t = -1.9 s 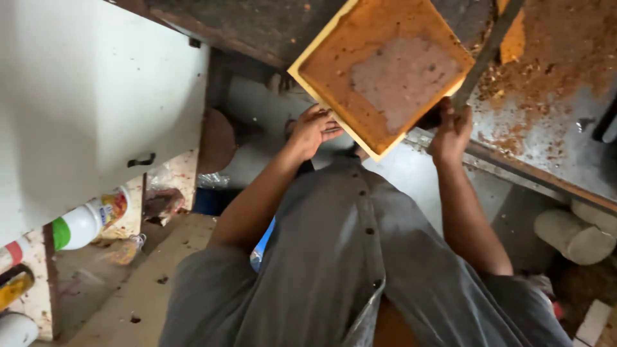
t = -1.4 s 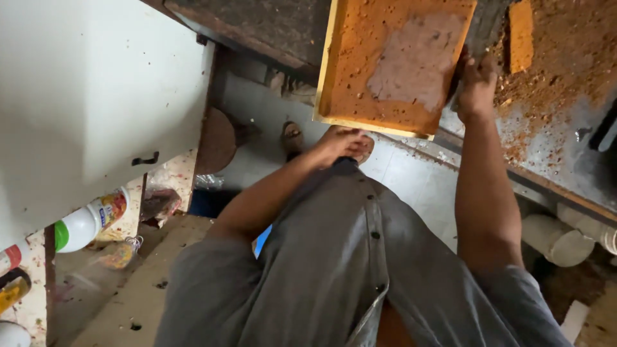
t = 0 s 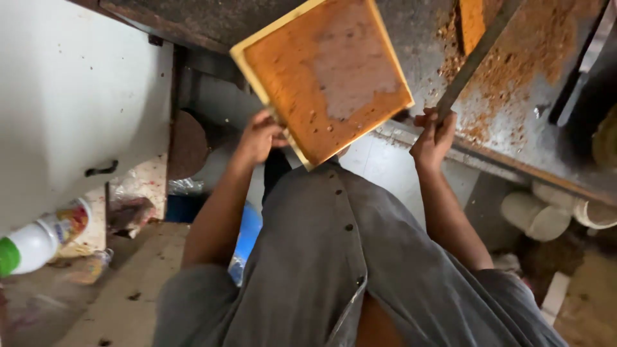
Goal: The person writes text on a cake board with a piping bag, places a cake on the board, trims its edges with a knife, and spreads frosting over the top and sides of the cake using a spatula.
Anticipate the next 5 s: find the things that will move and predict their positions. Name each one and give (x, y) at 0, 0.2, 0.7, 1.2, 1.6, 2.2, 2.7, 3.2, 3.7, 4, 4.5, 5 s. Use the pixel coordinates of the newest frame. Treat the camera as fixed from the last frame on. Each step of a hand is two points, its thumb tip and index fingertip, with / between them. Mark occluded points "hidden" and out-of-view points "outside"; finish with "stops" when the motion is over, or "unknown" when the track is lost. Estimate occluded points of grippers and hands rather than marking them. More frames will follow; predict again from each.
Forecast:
square sponge cake on gold board: (326, 75) (332, 62) (348, 43) (326, 34) (339, 24) (346, 14) (348, 14) (341, 21) (334, 23) (330, 28) stops
long serrated knife: (477, 58) (474, 37) (455, 54) (425, 67) (404, 49) (402, 40) (400, 55) (402, 35) (398, 52) (417, 57) (405, 37) (402, 48)
left hand: (283, 127)/(286, 107) (305, 142)/(307, 129) (304, 92)/(305, 83) (350, 118)/(350, 121) (392, 9)/outside (396, 8)/outside (401, 6)/outside (401, 7)/outside (396, 9)/outside (396, 10)/outside (398, 9)/outside (398, 5)/outside
right hand: (435, 113)/(434, 113) (447, 80)/(448, 75) (425, 91)/(426, 85) (418, 96)/(424, 82) (404, 122)/(410, 102) (403, 116)/(408, 97) (405, 125)/(409, 105) (407, 108)/(409, 87) (401, 127)/(401, 109) (418, 122)/(423, 104) (407, 103)/(413, 80) (407, 118)/(411, 95)

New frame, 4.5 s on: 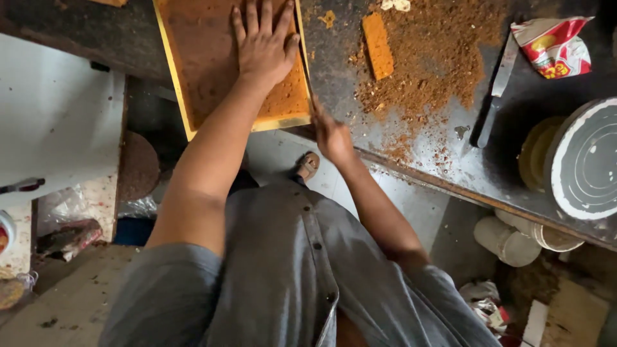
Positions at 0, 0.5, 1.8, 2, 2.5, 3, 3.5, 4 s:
square sponge cake on gold board: (234, 56) (233, 59) (243, 78) (237, 77) (229, 70) (232, 68) (232, 61) (229, 61)
long serrated knife: (306, 63) (308, 73) (344, 76) (320, 86) (308, 84) (298, 74) (304, 66) (303, 82)
left hand: (296, 38)/(289, 2) (295, 35)/outside (181, 78)/(174, 70) (165, 84)/(163, 78) (292, 89)/(277, 53) (296, 90)/(282, 54) (303, 88)/(289, 50) (301, 86)/(286, 47)
right hand: (319, 124)/(318, 101) (324, 139)/(322, 116) (343, 121)/(351, 104) (329, 135)/(333, 118) (327, 146)/(326, 124) (326, 156)/(326, 124) (328, 144)/(328, 113) (328, 143)/(330, 130)

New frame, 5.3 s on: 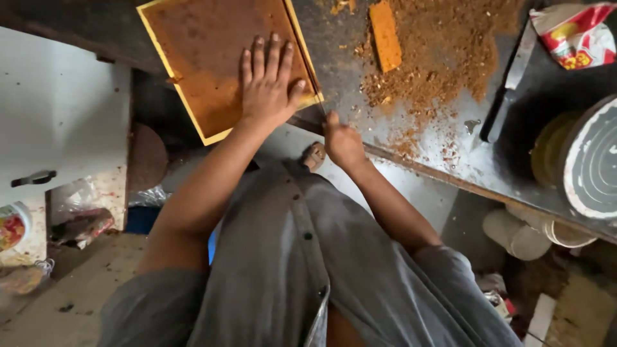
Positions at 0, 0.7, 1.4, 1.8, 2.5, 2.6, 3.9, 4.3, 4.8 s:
square sponge cake on gold board: (229, 58) (233, 58) (232, 60) (238, 59) (236, 52) (234, 50) (240, 55) (244, 58) (292, 114)
long serrated knife: (308, 67) (310, 75) (315, 84) (333, 71) (307, 58) (303, 46) (387, 11) outside outside
long strip of cake crust: hidden (315, 68) (310, 37) (373, 12) stops
left hand: (304, 86)/(290, 46) (305, 85)/(291, 45) (304, 83)/(290, 43) (274, 80)/(254, 46) outside outside (171, 98)/(190, 98) (163, 77)/(181, 67) (62, 97)/(120, 61)
right hand: (326, 125)/(332, 117) (329, 128)/(334, 118) (338, 147)/(345, 134) (343, 128)/(350, 125) (328, 114)/(329, 110) (326, 112)/(327, 107) (342, 61)/(355, 48) (334, 48)/(323, 52) (418, 152)/(411, 146)

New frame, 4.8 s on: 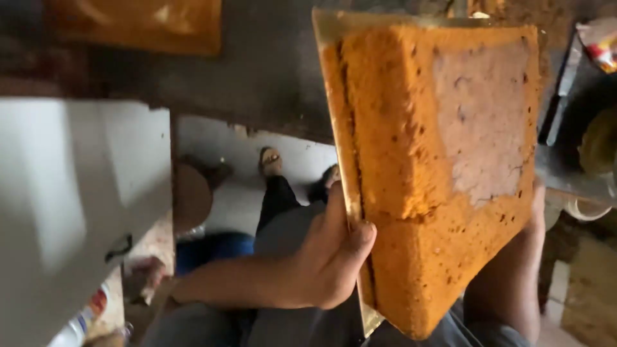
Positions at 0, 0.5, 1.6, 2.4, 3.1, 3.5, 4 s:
square sponge cake on gold board: (439, 159) (507, 189) outside outside outside outside outside
black-handled icing spatula: (564, 87) (564, 87) (564, 87) (564, 87) (581, 123) outside outside
round cake turntable: (602, 143) (602, 143) (602, 143) (602, 143) (602, 143) (602, 143) (605, 103)
left hand: (363, 213)/(364, 157) (413, 157)/(417, 158) outside/(591, 124) outside (561, 184)/(549, 182) outside outside
right hand: (510, 166)/(492, 158) (552, 239)/(540, 214) outside outside outside outside outside

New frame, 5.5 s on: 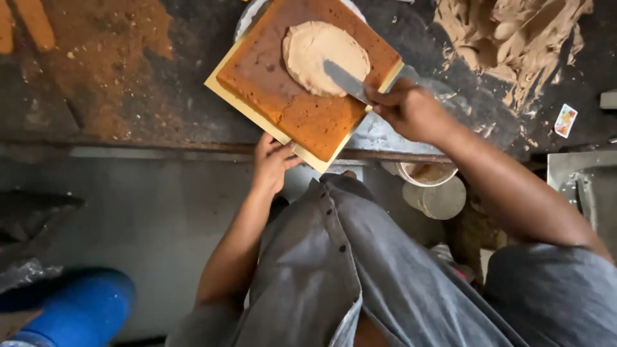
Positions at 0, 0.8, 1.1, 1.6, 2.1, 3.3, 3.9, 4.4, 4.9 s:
square sponge cake on gold board: (307, 75) (315, 72) (318, 73) (320, 69) (298, 60) (303, 71) (309, 82) (315, 71) (311, 72)
black-handled icing spatula: (359, 90) (361, 99) (397, 48) (426, 79) (405, 50) (388, 74) (386, 84) (395, 93) (382, 88)
round cake turntable: (301, 50) (304, 55) (303, 64) (305, 67) (303, 61) hidden hidden (303, 66) (301, 72)
left hand: (292, 143)/(286, 129) (321, 148)/(323, 148) (295, 150)/(304, 148) (295, 145)/(293, 138) (297, 143)/(295, 138) (270, 147)/(277, 142) (315, 158)/(321, 156) (260, 137)/(272, 137) (316, 148)/(315, 146)
right hand: (383, 104)/(374, 87) (386, 107)/(374, 94) (416, 78)/(413, 68) (422, 75)/(415, 75) (415, 68)/(412, 44) (406, 95)/(404, 73) (389, 115)/(386, 108) (413, 118)/(412, 94) (392, 110)/(387, 93)

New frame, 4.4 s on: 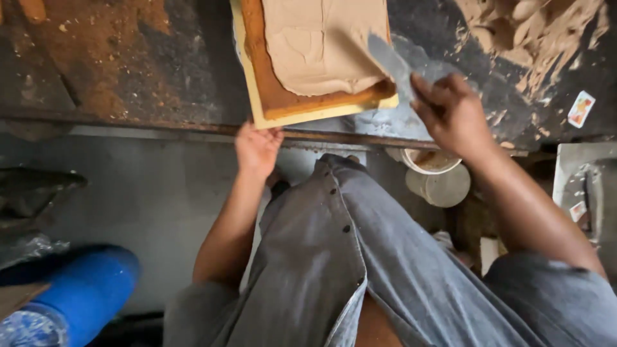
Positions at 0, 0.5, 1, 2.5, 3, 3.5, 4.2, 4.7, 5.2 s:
square sponge cake on gold board: (316, 48) (312, 49) (312, 46) (300, 46) (306, 46) (288, 29) (297, 47) (293, 49) (297, 47)
black-handled icing spatula: (400, 73) (386, 66) (364, 90) (373, 63) (450, 31) (534, 73) (432, 65) (407, 31) (369, 91)
left hand: (257, 119)/(270, 119) (315, 131)/(315, 129) (331, 123)/(333, 125) (318, 126)/(320, 126) (317, 125)/(317, 116) (281, 135)/(287, 119) (294, 128)/(294, 123) (310, 129)/(310, 118) (322, 124)/(322, 115)
right hand: (417, 101)/(417, 75) (395, 92)/(390, 74) (399, 93)/(394, 84) (391, 87)/(380, 69) (452, 58)/(461, 30) (520, 83)/(530, 82) (464, 93)/(451, 82) (410, 65)/(405, 50) (398, 89)/(388, 78)

